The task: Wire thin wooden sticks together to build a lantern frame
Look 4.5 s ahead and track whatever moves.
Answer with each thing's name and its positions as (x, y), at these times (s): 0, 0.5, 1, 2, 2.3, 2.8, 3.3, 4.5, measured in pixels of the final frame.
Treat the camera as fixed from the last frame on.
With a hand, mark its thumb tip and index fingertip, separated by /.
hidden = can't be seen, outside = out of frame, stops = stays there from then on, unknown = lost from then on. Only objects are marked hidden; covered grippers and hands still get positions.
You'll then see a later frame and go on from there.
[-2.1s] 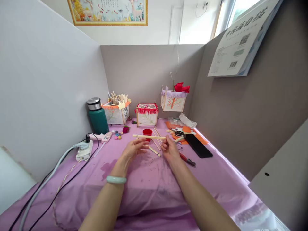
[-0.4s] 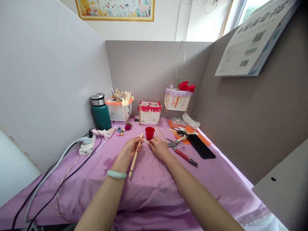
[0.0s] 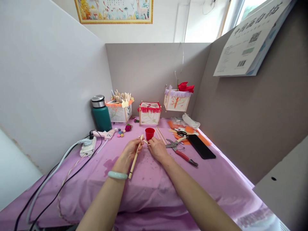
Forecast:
bundle of thin wooden sticks: (136, 156) (133, 153) (137, 157) (137, 158) (136, 158) (138, 161) (138, 162) (137, 158)
small black rubber band: hidden (141, 146) (148, 142) (148, 140) (149, 141) (153, 134) (150, 141) (147, 138)
left hand: (142, 140)/(144, 139) (137, 138)/(139, 136) (149, 143)/(148, 142) (149, 143)/(148, 145) (148, 143)/(146, 145) (148, 140)/(152, 145) (151, 144)/(152, 150) (148, 139)/(148, 139)
right hand: (148, 145)/(149, 144) (149, 144)/(149, 145) (148, 140)/(148, 143) (150, 139)/(150, 142) (152, 140)/(151, 143) (156, 137)/(154, 133) (151, 142)/(149, 139) (152, 142)/(152, 143)

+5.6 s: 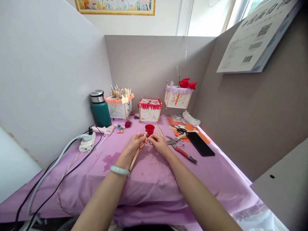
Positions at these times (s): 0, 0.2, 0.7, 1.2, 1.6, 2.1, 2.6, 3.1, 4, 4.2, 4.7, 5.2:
bundle of thin wooden sticks: (137, 153) (138, 154) (143, 156) (139, 158) (136, 153) (147, 146) (146, 144) (142, 152) (141, 149) (143, 147) (143, 139) (145, 137)
small black rubber band: (146, 135) (147, 135) (156, 140) (149, 136) (144, 134) (146, 133) (148, 132) (149, 132) (141, 127) (138, 127) hidden hidden
left hand: (148, 136)/(147, 137) (148, 135)/(147, 137) (158, 144)/(158, 144) (153, 142)/(154, 140) (146, 135)/(145, 136) (153, 144)/(154, 142) (150, 141)/(151, 138) (150, 134)/(151, 132) (143, 129)/(141, 127) (138, 125)/(140, 125) (139, 123)/(143, 123) (148, 123)/(152, 123)
right hand: (148, 138)/(149, 141) (151, 136)/(150, 137) (155, 136)/(156, 138) (150, 138)/(149, 139) (149, 137)/(150, 141) (152, 137)/(152, 140) (152, 136)/(150, 138) (153, 135)/(151, 132) (139, 149)/(141, 148) (141, 146)/(141, 148) (143, 145)/(144, 149) (143, 141)/(141, 146)

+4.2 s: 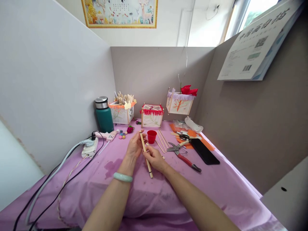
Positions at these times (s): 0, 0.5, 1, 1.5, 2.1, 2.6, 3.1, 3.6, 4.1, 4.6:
bundle of thin wooden sticks: (146, 154) (146, 146) (148, 144) stops
left hand: (141, 131)/(143, 131) (143, 130)/(147, 130) (151, 129)/(155, 130) (146, 128)/(149, 129) (147, 126)/(151, 127) (147, 128)/(147, 131) (147, 128)/(151, 127) (148, 129)/(148, 131) (146, 126)/(150, 129) (149, 129)/(150, 124)
right hand: (143, 152)/(144, 154) (146, 151)/(146, 156) (146, 148)/(144, 153) stops

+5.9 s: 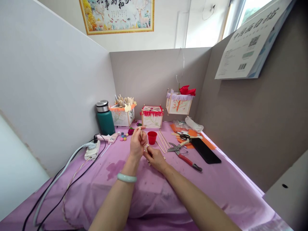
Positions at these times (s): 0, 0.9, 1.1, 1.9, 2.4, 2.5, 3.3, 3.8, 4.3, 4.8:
left hand: (142, 129)/(144, 128) (146, 131)/(145, 135) (149, 131)/(150, 132) (147, 131)/(150, 131) (148, 130)/(148, 132) (148, 131)/(147, 133) (150, 131)/(149, 130) stops

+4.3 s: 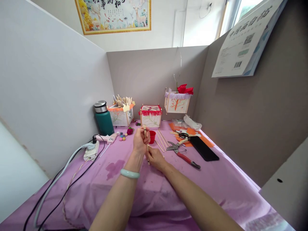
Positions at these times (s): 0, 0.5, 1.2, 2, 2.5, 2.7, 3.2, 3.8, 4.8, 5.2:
left hand: (145, 130)/(147, 130) (147, 130)/(148, 130) (149, 128)/(154, 127) (148, 128)/(151, 129) (147, 128)/(151, 128) (150, 129)/(154, 129) (146, 128)/(151, 128) (147, 129)/(151, 128) (150, 127)/(154, 128) (148, 141)/(150, 139)
right hand: (144, 151)/(147, 156) (145, 151)/(147, 155) (146, 149)/(148, 154) (144, 152)/(147, 156) (146, 157)/(150, 159) (147, 157)/(150, 159) (146, 158)/(150, 159) (146, 154)/(150, 158) stops

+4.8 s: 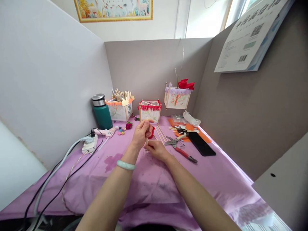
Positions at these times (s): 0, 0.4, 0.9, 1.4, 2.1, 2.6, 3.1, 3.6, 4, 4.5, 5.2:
red-handled pruning shears: (178, 146) (178, 146) (178, 146) (178, 146) (183, 139) (163, 125) (172, 121) (172, 118) (172, 118) (165, 125) (162, 126)
left hand: (149, 121)/(153, 123) (147, 135)/(149, 133) (146, 152)/(148, 149) (150, 118)/(152, 122) (150, 121)/(151, 124) (152, 120)/(153, 125) (146, 120)/(149, 122) (148, 121)/(152, 122) (152, 120)/(154, 123) (147, 120)/(149, 124) (151, 122)/(150, 128)
right hand: (144, 147)/(149, 152) (145, 148)/(146, 152) (145, 149)/(143, 150) (144, 149)/(146, 152) (186, 143)/(187, 145) (158, 131)/(161, 131) (164, 130)/(160, 117) (165, 131)/(161, 118) (163, 124)/(162, 118) (170, 132)/(169, 131) (170, 130)/(169, 126)

